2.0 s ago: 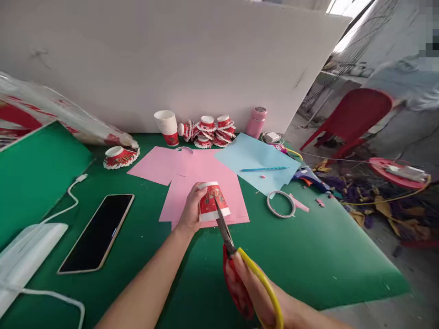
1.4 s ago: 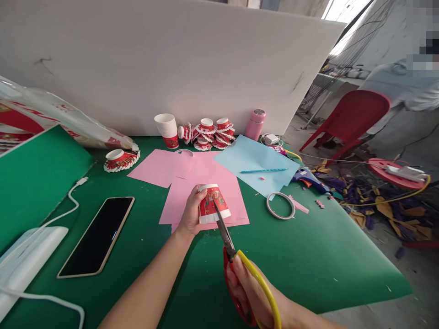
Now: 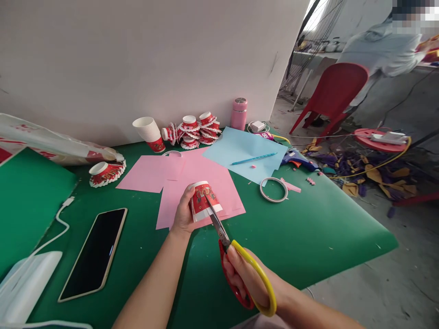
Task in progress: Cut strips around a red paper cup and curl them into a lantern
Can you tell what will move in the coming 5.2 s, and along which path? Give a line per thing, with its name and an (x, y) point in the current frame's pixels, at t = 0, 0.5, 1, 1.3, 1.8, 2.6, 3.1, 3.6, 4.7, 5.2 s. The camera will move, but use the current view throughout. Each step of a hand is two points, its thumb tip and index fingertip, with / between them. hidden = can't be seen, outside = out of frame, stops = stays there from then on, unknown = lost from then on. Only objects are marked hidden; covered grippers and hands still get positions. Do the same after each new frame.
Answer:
red patterned paper cup: (204, 201) (203, 201) (204, 201) (204, 201) (204, 202) (205, 202) (205, 202) (206, 202) (188, 197) (216, 204)
scissors with yellow and red handles: (228, 247) (229, 249) (228, 249) (228, 249) (229, 251) (229, 252) (230, 251) (229, 250) (238, 246) (241, 192)
left hand: (197, 186)/(202, 185) (195, 186)/(200, 185) (194, 187)/(197, 185) (194, 187)/(198, 185) (194, 187)/(198, 185) (195, 187)/(199, 185) (196, 187)/(198, 185) (196, 188)/(199, 186) (175, 182)/(184, 181) (211, 189)/(208, 186)
right hand: (229, 241)/(230, 274) (227, 244)/(229, 276) (227, 245)/(235, 283) (229, 247)/(238, 284) (228, 250)/(228, 279) (234, 253)/(230, 280) (231, 252)/(227, 278) (228, 248)/(230, 277) (229, 262)/(242, 274) (224, 206)/(230, 204)

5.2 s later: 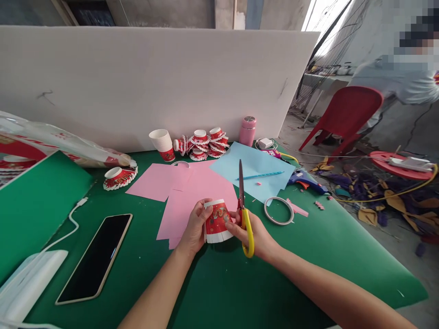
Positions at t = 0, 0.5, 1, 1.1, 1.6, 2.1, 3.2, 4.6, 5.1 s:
red patterned paper cup: (217, 221) (219, 220) (206, 213) (205, 212) (201, 209) stops
scissors with yellow and red handles: (244, 211) (247, 209) (252, 212) (251, 217) (254, 267) (240, 274) (224, 258) (220, 254) (221, 255)
left hand: (213, 205)/(211, 201) (213, 202)/(215, 197) (197, 196)/(207, 196) (195, 196)/(207, 195) (192, 195)/(202, 194) (192, 196)/(201, 192) (190, 196)/(199, 194) (193, 197)/(196, 195) (192, 197)/(196, 196)
right hand: (225, 225)/(232, 222) (229, 217)/(240, 221) (244, 218)/(236, 215) (245, 219)/(235, 219) (253, 265)/(244, 298) (238, 265)/(232, 303) (221, 252)/(217, 286) (219, 246)/(213, 280) (220, 249)/(216, 282)

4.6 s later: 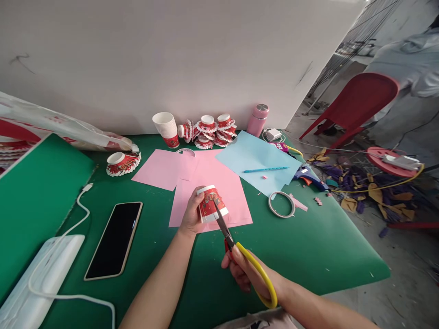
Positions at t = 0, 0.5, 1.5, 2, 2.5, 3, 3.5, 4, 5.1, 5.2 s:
right hand: (235, 242)/(226, 265) (235, 244)/(227, 266) (234, 246)/(230, 273) (233, 246)/(235, 274) (235, 248)/(239, 276) (233, 250)/(236, 274) (232, 252)/(235, 275) (233, 247)/(239, 273) (232, 252)/(238, 274) (233, 251)/(238, 271)

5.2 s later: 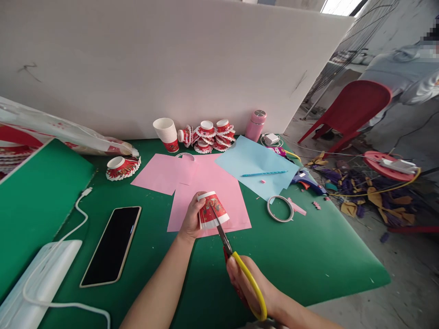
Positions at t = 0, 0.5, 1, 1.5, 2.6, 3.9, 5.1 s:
scissors with yellow and red handles: (231, 256) (231, 253) (261, 251) (249, 211) (253, 209) (251, 211) (263, 245)
left hand: (206, 198)/(207, 196) (205, 196)/(209, 193) (200, 196)/(205, 187) (208, 202)/(218, 190) (208, 199)/(215, 191) (215, 200)/(219, 192) (208, 197)/(210, 188)
right hand: (231, 256)/(237, 277) (226, 257)/(238, 274) (250, 257)/(259, 271) (229, 221)/(239, 223) (235, 215)/(243, 219) (229, 218)/(240, 219) (265, 242)/(250, 259)

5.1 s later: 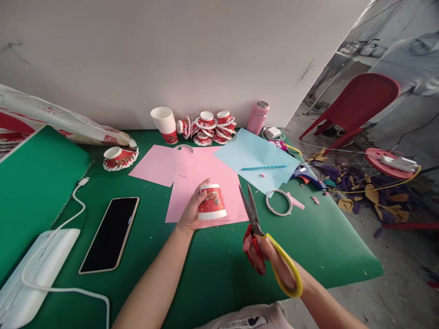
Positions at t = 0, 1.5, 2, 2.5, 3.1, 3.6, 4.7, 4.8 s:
red patterned paper cup: (211, 202) (210, 202) (209, 200) (205, 198) (199, 199) (203, 197) (209, 200) (209, 200)
scissors with yellow and red handles: (261, 237) (247, 260) (240, 253) (236, 259) (233, 263) (237, 260) (229, 247) (229, 247)
left hand: (207, 189)/(209, 180) (207, 192)/(209, 182) (205, 190)/(208, 181) (197, 187)/(206, 177) (190, 186)/(206, 177) (194, 186)/(205, 176) (203, 190)/(207, 179) (202, 190)/(207, 179)
right hand: (263, 234)/(247, 250) (247, 258)/(244, 287) (241, 251)/(232, 277) (236, 262)/(229, 282) (233, 269)/(229, 287) (238, 262)/(230, 282) (228, 245)/(220, 265) (228, 245)/(220, 265)

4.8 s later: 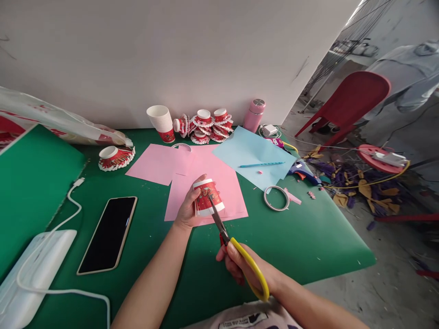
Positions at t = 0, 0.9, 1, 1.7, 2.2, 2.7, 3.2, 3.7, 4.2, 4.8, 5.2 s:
scissors with yellow and red handles: (229, 242) (219, 248) (219, 248) (226, 243) (226, 244) stops
left hand: (201, 187)/(205, 176) (197, 188)/(205, 175) (197, 189)/(205, 175) (200, 187)/(204, 178) (201, 188)/(205, 184) stops
right hand: (228, 240)/(220, 261) (210, 263)/(213, 265) (210, 264)/(213, 265) (227, 242)/(215, 258) (227, 243)/(217, 262) (227, 243)/(219, 263) (228, 246)/(220, 265) (226, 246)/(222, 269) (228, 244)/(228, 269) (226, 252)/(225, 269) (227, 252)/(225, 269)

